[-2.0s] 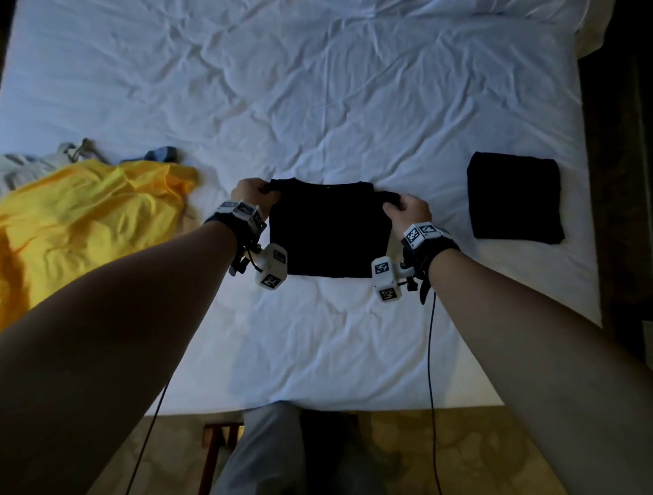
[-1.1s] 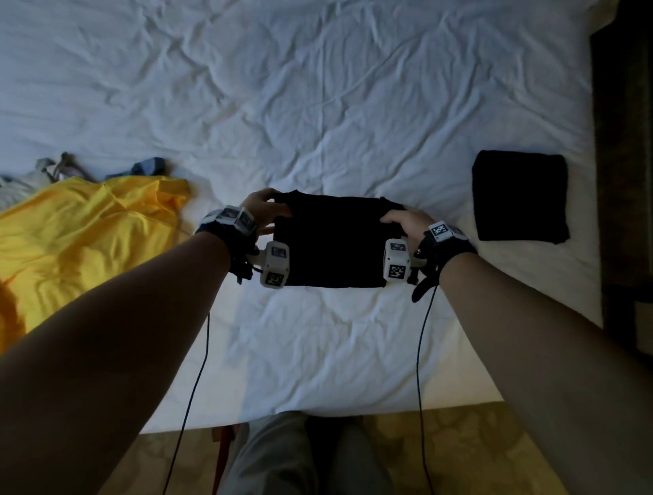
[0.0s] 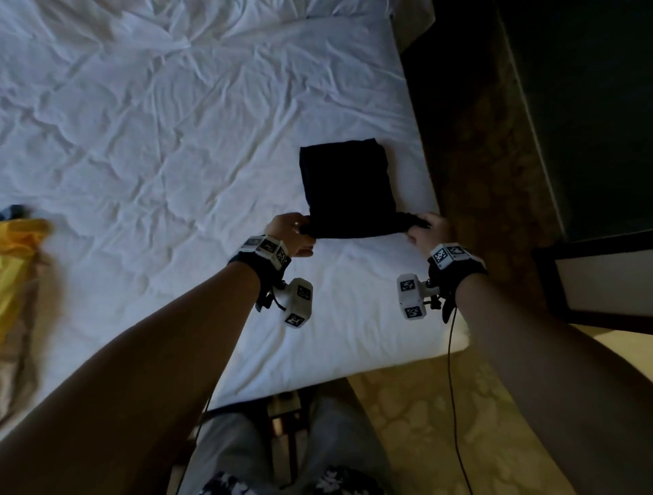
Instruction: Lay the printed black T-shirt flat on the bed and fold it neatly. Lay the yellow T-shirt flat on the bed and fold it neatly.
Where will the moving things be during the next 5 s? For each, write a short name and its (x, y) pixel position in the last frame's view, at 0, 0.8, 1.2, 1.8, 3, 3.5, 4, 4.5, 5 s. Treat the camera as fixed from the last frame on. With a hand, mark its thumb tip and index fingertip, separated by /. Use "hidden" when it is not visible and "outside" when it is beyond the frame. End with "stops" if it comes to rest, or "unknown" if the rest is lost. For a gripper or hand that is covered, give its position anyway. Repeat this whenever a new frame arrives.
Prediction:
folded black T-shirt: (357, 226) (363, 269) (353, 274) stops
yellow T-shirt: (15, 260) (15, 260) (15, 260) (15, 260) (15, 260) (15, 260) outside outside outside
left hand: (311, 243)/(311, 231) (333, 311)/(329, 307) (320, 298)/(316, 302) (180, 277)/(184, 278) outside unknown
right hand: (408, 233)/(401, 225) (408, 297)/(415, 298) (405, 293)/(419, 300) (298, 257)/(291, 256) outside outside/(7, 326) outside outside outside

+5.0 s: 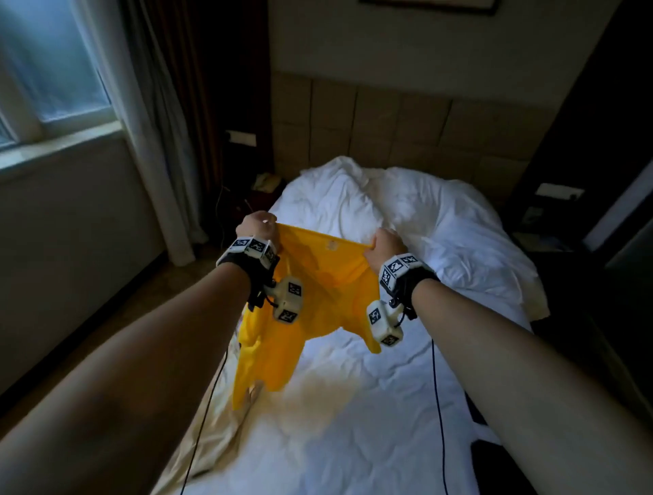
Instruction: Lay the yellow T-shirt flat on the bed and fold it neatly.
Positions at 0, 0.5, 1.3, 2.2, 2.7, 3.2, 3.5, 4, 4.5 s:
yellow T-shirt: (311, 296) (425, 270) (438, 259) (389, 346) (366, 371) (356, 375) (353, 378) stops
left hand: (267, 222)/(280, 223) (376, 148)/(366, 170) (388, 98)/(383, 100) (346, 255)/(344, 265) (328, 290)/(329, 289) (334, 302)/(333, 302) (333, 325)/(333, 329) (315, 398)/(313, 405) (299, 440)/(294, 439)
right hand: (373, 248)/(373, 248) (508, 205)/(499, 206) (566, 157)/(552, 152) (460, 301)/(460, 303) (415, 307)/(412, 311) (395, 316)/(392, 318) (392, 339)/(386, 341) (392, 434)/(389, 435) (405, 491)/outside

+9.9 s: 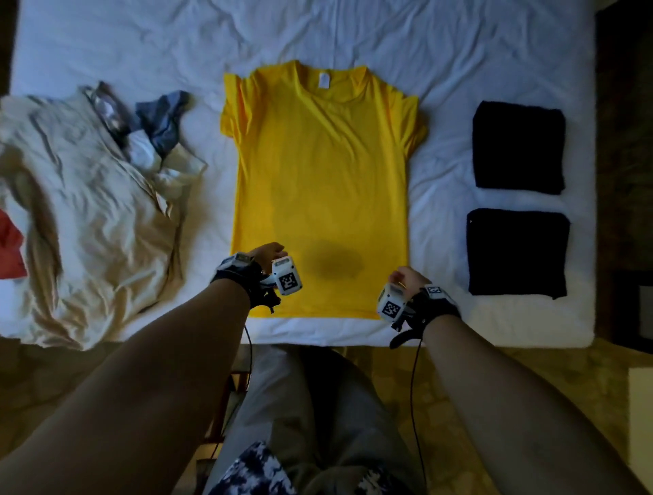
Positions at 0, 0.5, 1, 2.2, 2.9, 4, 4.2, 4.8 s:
yellow T-shirt: (322, 192) (322, 192) (336, 191) (329, 192) (325, 201) stops
left hand: (286, 246)/(293, 251) (335, 138)/(338, 144) (370, 118)/(370, 125) (369, 126)/(374, 131) (372, 119)/(375, 127) (233, 112)/(228, 114) (229, 99)/(222, 99) (195, 108)/(193, 107)
right hand: (398, 270)/(395, 279) (422, 185)/(420, 187) (419, 125)/(417, 129) (443, 133)/(466, 126) (449, 155)/(466, 135) (289, 127)/(283, 123) (290, 131)/(284, 126) (291, 128)/(287, 128)

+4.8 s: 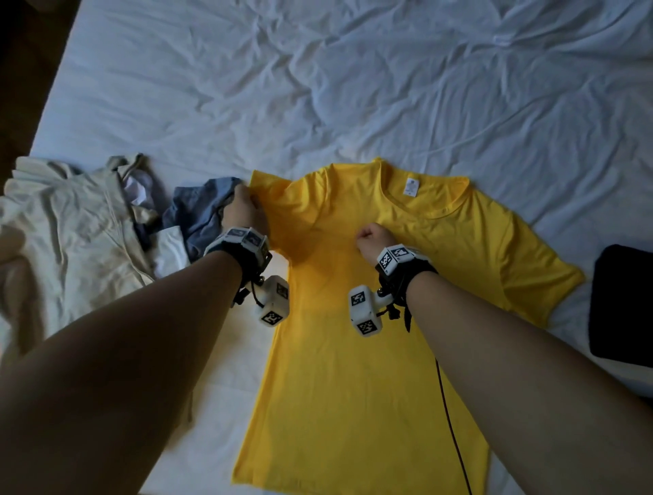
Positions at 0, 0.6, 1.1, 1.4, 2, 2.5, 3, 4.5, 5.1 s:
yellow T-shirt: (383, 327) (381, 326) (380, 328) (380, 327) (382, 326) (382, 326) (379, 317) (384, 319) (368, 321)
left hand: (248, 206)/(246, 201) (229, 204)/(227, 195) (292, 181)/(298, 190) (298, 214)/(283, 214) (322, 219)/(312, 215) (467, 250)/(473, 251) (503, 264)/(494, 261) (519, 241)/(508, 232) (428, 196)/(416, 195)
right hand: (360, 239)/(355, 237) (320, 233)/(313, 217) (320, 203)/(313, 217) (337, 244)/(367, 211) (364, 261)/(378, 235) (544, 306)/(544, 297) (557, 285)/(549, 282) (485, 291)/(491, 297) (442, 284)/(449, 287)

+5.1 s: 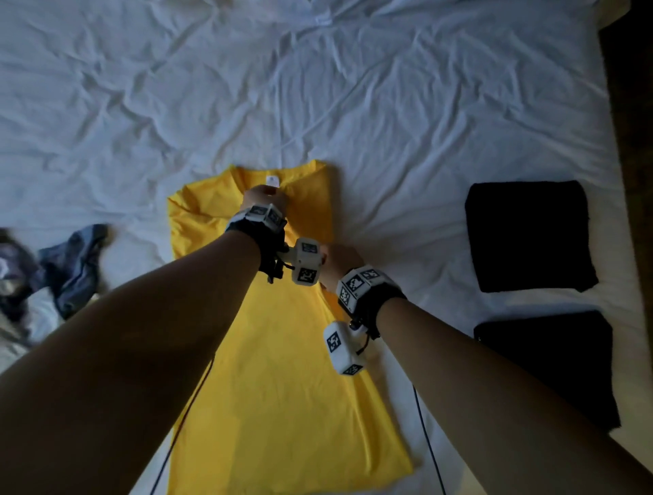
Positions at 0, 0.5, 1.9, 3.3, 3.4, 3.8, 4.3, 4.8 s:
yellow T-shirt: (276, 322) (270, 327) (258, 347) (256, 338) (256, 338) (257, 329) (263, 332) (282, 326)
left hand: (283, 189)/(279, 190) (271, 209)/(263, 210) (325, 461)/(325, 465) (167, 271)/(161, 272) (167, 252)/(152, 248) (175, 233)/(177, 230) (204, 204)/(215, 216) (211, 237)/(217, 237)
right hand: (314, 269)/(319, 271) (312, 277)/(310, 280) outside/(317, 469) (245, 299)/(240, 296) (240, 282)/(234, 280) (225, 250)/(215, 249) (222, 224)/(240, 227) (263, 216)/(276, 221)

